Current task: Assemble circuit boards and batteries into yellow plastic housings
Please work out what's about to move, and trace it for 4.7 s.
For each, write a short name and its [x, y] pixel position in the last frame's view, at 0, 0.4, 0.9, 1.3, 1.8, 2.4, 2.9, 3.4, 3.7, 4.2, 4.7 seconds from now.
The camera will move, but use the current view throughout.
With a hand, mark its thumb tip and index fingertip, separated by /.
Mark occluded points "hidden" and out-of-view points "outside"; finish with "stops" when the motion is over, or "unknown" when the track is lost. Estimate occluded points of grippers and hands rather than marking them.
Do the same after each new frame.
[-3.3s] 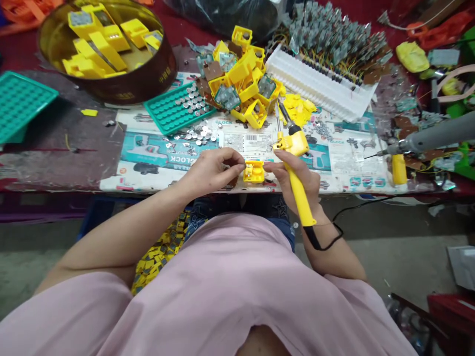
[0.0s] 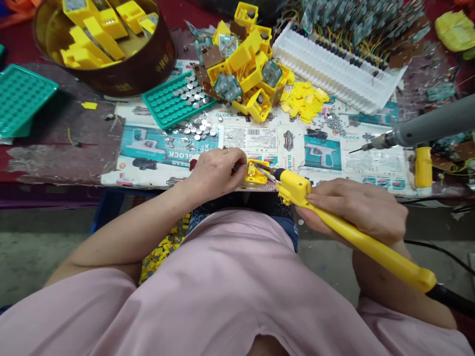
yellow soldering iron: [330, 220] [351, 216] [340, 214] [325, 214] [331, 218] [342, 213] [324, 221] [350, 225] [352, 217] [347, 219] [330, 230]
left hand: [242, 165]/[242, 165] [242, 166]/[243, 166] [240, 166]/[242, 166] [241, 166]/[242, 166] [241, 168]/[242, 168] [240, 169]/[241, 170] [241, 168]/[242, 168] [241, 169]/[242, 169] [241, 169]/[242, 169] [239, 168]/[242, 168] [244, 175]/[243, 177]
right hand: [298, 209]/[301, 206] [318, 202]/[327, 204] [310, 203]/[325, 183] [295, 209]/[309, 205] [299, 210]/[307, 206] [311, 204]/[322, 182] [298, 215]/[309, 214] [311, 209]/[323, 212] [317, 203]/[337, 179] [318, 210]/[338, 186] [303, 226]/[312, 221]

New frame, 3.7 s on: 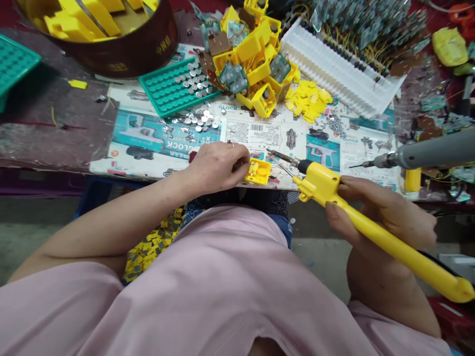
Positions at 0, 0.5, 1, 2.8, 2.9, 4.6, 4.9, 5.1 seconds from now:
yellow soldering iron: [355, 217] [349, 218] [332, 228] hidden hidden outside [455, 225] [420, 179]
small brown circuit board: hidden hidden [242, 168] [227, 169] [227, 169] [227, 169] [227, 169] [230, 173]
left hand: [244, 164]/[243, 165] [242, 163]/[244, 164] [246, 171]/[245, 173] [207, 154]/[212, 156] [203, 154]/[208, 156] [190, 158]/[194, 147] [220, 169]/[219, 149] [220, 167]/[217, 159]
right hand: [319, 202]/[345, 178] [319, 209]/[344, 185] [303, 224]/[315, 219] unknown

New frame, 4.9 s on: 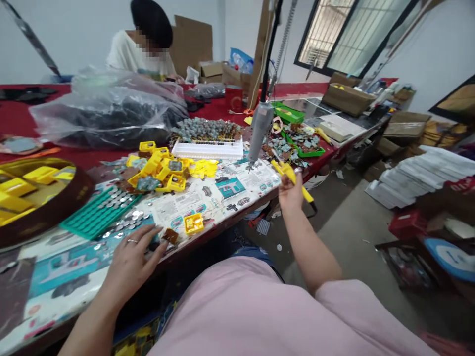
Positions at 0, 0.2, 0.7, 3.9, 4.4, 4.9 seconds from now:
yellow soldering iron: [294, 180] [275, 172] [263, 171] stops
open yellow plastic housing: [194, 223] [194, 223] [201, 230] hidden hidden hidden
small brown circuit board: [171, 236] [173, 240] [195, 222] hidden hidden hidden
left hand: [165, 244]/[161, 232] [165, 242]/[163, 240] [193, 215]/[185, 217] [296, 250]/[286, 252] [185, 275]/[196, 265] outside
right hand: [309, 173]/[297, 176] [273, 160]/[266, 162] [264, 157]/[257, 162] outside/[417, 346] [254, 249]/[251, 241] [193, 222]/[193, 222]

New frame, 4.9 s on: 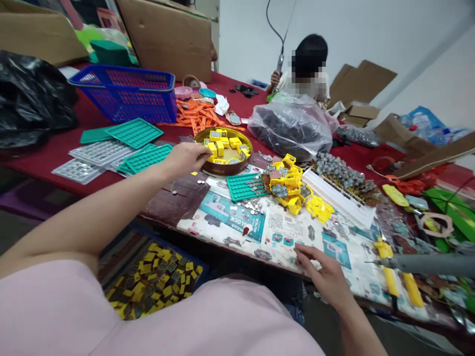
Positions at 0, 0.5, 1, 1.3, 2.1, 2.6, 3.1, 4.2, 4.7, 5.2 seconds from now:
yellow housing with fitted circuit board: hidden [243, 152] [281, 207] [292, 233] [292, 244] [290, 245] [291, 246] [267, 212] [279, 234] [311, 232]
left hand: [211, 158]/[211, 158] [240, 154]/[244, 150] [283, 207]/[277, 203] [295, 235]/[286, 222] [292, 231]/[301, 241] [287, 225]/[300, 239] [283, 229]/[302, 239] [266, 202]/[271, 198] [279, 219]/[287, 220] [266, 229]/[271, 223]
right hand: [299, 255]/[294, 250] [293, 230]/[288, 227] [286, 236]/[290, 210] [292, 248]/[294, 225] [284, 256]/[300, 224] [289, 253]/[305, 230] [290, 254]/[307, 234] [298, 250]/[298, 240] [285, 257]/[295, 223] [302, 240]/[312, 223]

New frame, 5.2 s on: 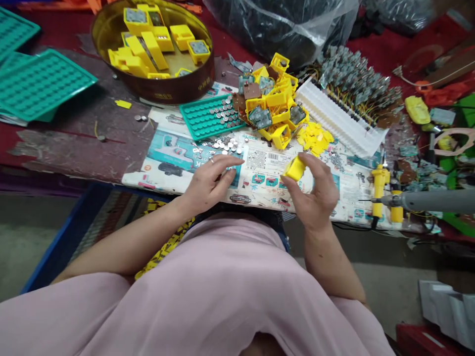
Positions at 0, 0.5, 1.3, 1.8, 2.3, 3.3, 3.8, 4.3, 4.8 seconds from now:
yellow housing with fitted circuit board: [295, 169] [277, 168] [290, 176] [297, 179] [285, 182] [268, 182] [268, 182] [268, 182] [261, 187]
left hand: [235, 172]/[244, 164] [244, 180]/[254, 167] [255, 174]/[257, 153] [252, 170]/[257, 156] [244, 166]/[249, 162] [266, 184]/[272, 175] [265, 184]/[269, 175] [265, 185]/[270, 175] [263, 195]/[263, 161]
right hand: [283, 181]/[297, 158] [268, 180]/[276, 153] [297, 181]/[284, 161] [305, 185]/[295, 160] [277, 195]/[281, 167] [265, 195]/[283, 162] [265, 195]/[280, 164] [264, 196]/[280, 165] [261, 198]/[255, 175]

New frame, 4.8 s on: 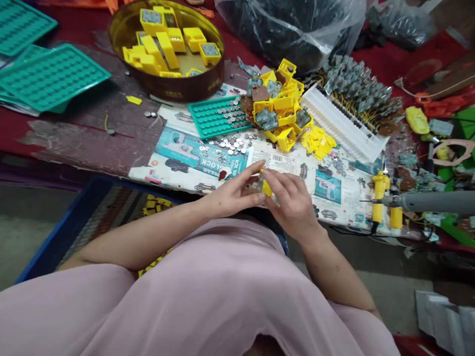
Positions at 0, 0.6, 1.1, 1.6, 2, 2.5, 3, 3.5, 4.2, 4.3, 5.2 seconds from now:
yellow housing with fitted circuit board: [266, 186] [221, 164] [220, 167] [223, 173] [222, 170] [229, 171] [230, 174] [221, 170] [222, 166] [225, 168] [229, 174]
silver button batteries: hidden [249, 143] [258, 149] [232, 173] [234, 167] [247, 165] [242, 170] [255, 146] [249, 150] [246, 161] [235, 172]
left hand: [268, 194]/[268, 161] [216, 152]/[225, 150] [222, 165]/[227, 154] [227, 169]/[232, 163] [224, 164]/[231, 161] [224, 164]/[240, 162] [227, 169]/[237, 163] [224, 168]/[230, 157] [223, 166]/[229, 153] [226, 166]/[232, 154] [232, 176]/[236, 163]
right hand: [265, 197]/[262, 173] [250, 145]/[248, 147] [259, 151]/[254, 147] [237, 174]/[230, 173] [239, 168]/[234, 167] [248, 168]/[248, 165] [245, 172]/[242, 171] [255, 150]/[250, 150] [250, 152]/[250, 150] [247, 160]/[247, 155] [248, 164]/[243, 162]

